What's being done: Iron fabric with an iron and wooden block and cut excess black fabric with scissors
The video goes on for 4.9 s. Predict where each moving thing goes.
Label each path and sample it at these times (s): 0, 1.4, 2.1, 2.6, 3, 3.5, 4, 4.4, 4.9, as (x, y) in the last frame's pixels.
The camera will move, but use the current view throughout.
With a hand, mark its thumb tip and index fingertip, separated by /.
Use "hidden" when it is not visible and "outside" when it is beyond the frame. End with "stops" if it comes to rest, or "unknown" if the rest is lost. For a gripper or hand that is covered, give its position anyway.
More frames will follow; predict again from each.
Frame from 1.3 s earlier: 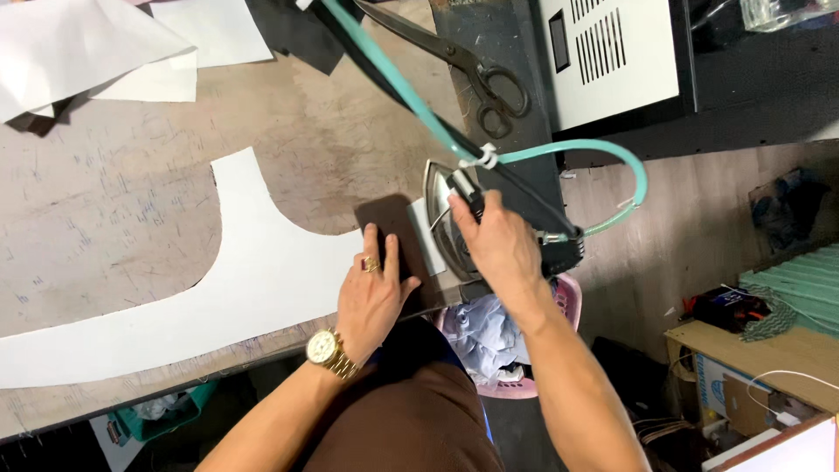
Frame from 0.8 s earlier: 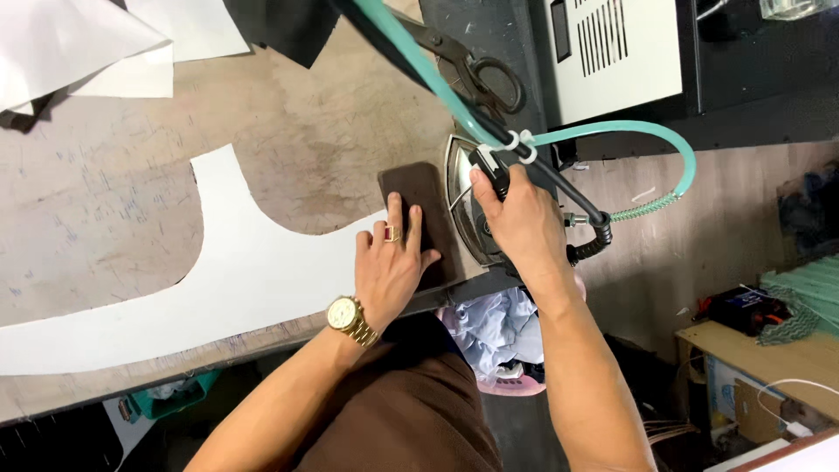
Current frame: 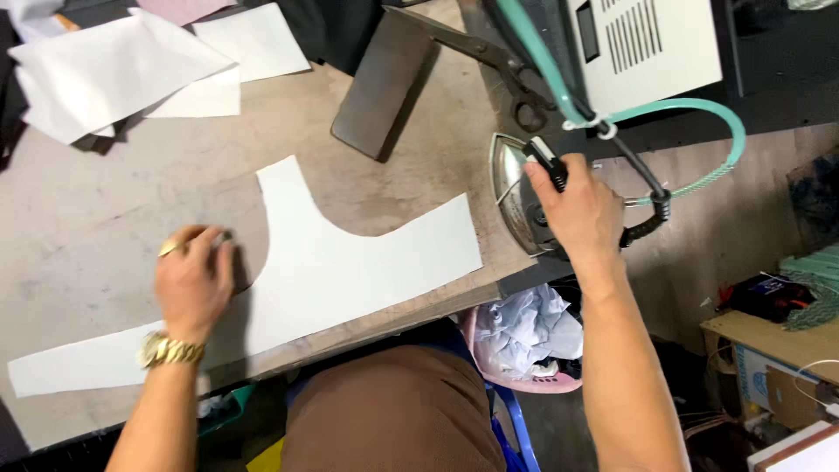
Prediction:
long T-shaped white-faced fabric piece: (308, 275) (341, 278) (278, 331) (138, 161) (160, 326) (175, 314) (175, 314) (179, 323) (220, 299)
left hand: (231, 243)/(223, 228) (77, 392)/(63, 387) (116, 273)/(102, 254) unknown
right hand: (531, 169)/(563, 171) (480, 271)/(482, 268) (354, 344)/(382, 277) (411, 171)/(412, 146) (248, 262)/(260, 223) (283, 244)/(305, 207) (351, 233)/(346, 202) (406, 288)/(410, 292) (353, 265)/(372, 230)

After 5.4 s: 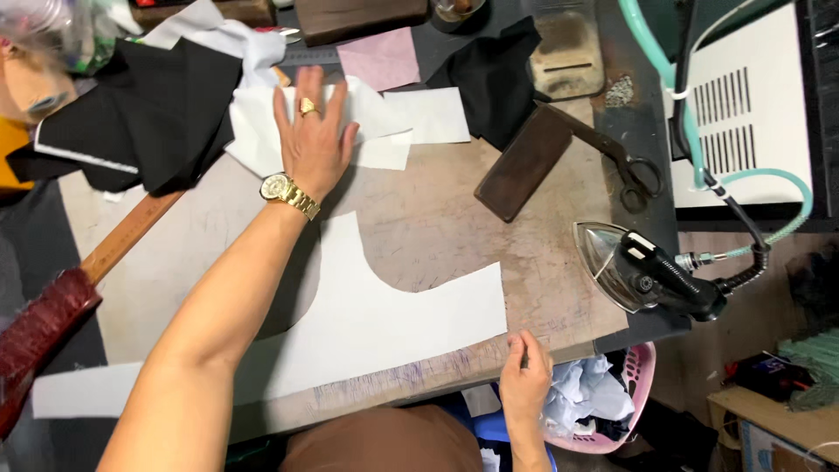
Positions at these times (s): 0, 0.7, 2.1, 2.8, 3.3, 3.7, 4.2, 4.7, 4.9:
dark wooden block: (524, 163) (524, 163) (524, 163) (524, 163) (524, 163) (524, 163) (524, 163) (532, 148) (454, 187)
small white interfacing patch: (433, 115) (449, 117) (477, 255) (481, 296) stops
left hand: (356, 128)/(345, 89) (439, 109)/(444, 85) (472, 221)/(462, 202) (481, 320)/(473, 285) (481, 326)/(473, 288) (471, 326)/(471, 292) (459, 317)/(460, 289) (519, 196)/(517, 155) (454, 241)/(451, 205)
right hand: (516, 339)/(514, 332) (499, 241)/(500, 236) (487, 241)/(481, 237) (497, 307)/(504, 301) (523, 313)/(520, 304) (646, 304)/(654, 291) (682, 312)/(690, 290) (637, 257)/(645, 238) (634, 256)/(640, 243)

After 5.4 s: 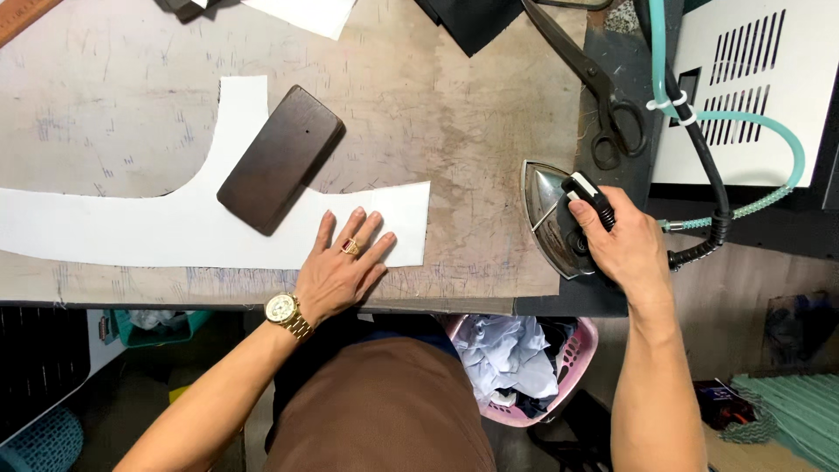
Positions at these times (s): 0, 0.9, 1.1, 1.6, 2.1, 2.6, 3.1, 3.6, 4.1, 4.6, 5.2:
steam iron with black handle: (574, 223) (505, 234) (420, 222) (425, 174) (385, 228) (392, 312) (369, 219) (393, 209) stops
dark wooden block: (282, 160) (280, 163) (283, 157) (260, 172) (185, 200) stops
left hand: (386, 267)/(396, 235) (282, 216)/(278, 194) (272, 193)/(263, 166) (262, 218)/(241, 187) (195, 239)/(168, 217) stops
right hand: (577, 203)/(589, 199) (494, 220)/(514, 217) (391, 235)/(423, 224) (391, 173)/(442, 168) (346, 263)/(390, 237) (355, 364)/(399, 331) (330, 260)/(376, 232) (358, 255)/(403, 221) (352, 252)/(400, 217) stops

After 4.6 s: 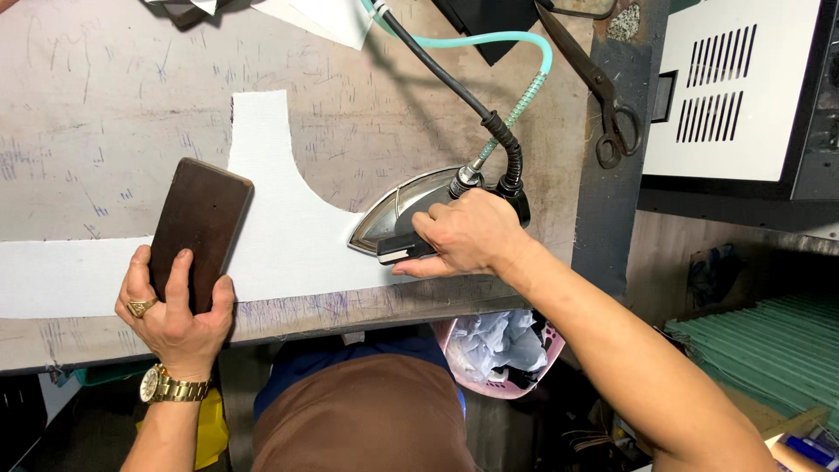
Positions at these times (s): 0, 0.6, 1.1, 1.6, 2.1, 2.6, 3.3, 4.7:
steam iron with black handle: (427, 220) (428, 220) (428, 220) (428, 219) (428, 219) (428, 220) (427, 220) (556, 153)
dark wooden block: (199, 233) (200, 233) (201, 233) (200, 232) (201, 233) (201, 232) (200, 232) (435, 227)
left hand: (217, 273)/(188, 253) (218, 272)/(189, 253) (219, 271)/(189, 253) (221, 272)/(188, 253) (220, 272)/(189, 254) (219, 271)/(188, 254) (218, 271)/(189, 254) (432, 253)/(439, 226)
right hand: (397, 271)/(442, 232) (396, 270)/(443, 233) (396, 270)/(443, 233) (396, 269)/(443, 233) (396, 269)/(445, 234) (395, 271)/(443, 234) (396, 269)/(443, 233) (548, 120)/(570, 145)

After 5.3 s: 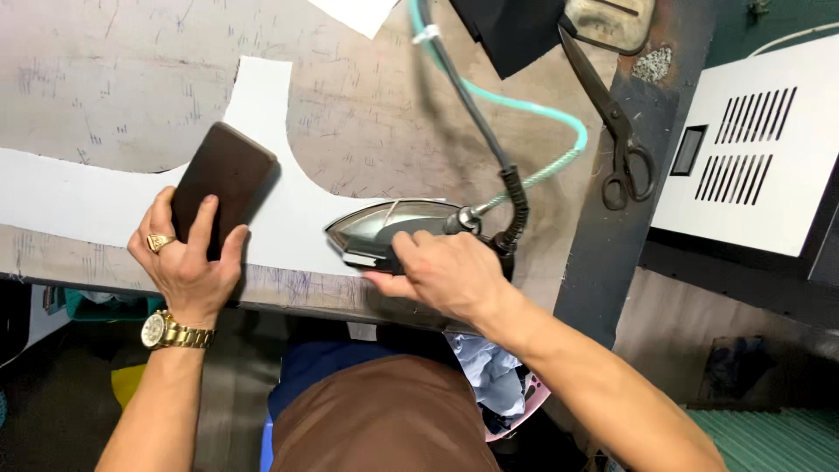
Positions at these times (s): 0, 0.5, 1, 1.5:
steam iron with black handle: (406, 240) (386, 250) stops
left hand: (245, 221)/(216, 200) (226, 219)/(196, 202) stops
right hand: (372, 279)/(422, 259) (346, 296)/(394, 268) (347, 307)/(395, 277) (348, 310)/(395, 281)

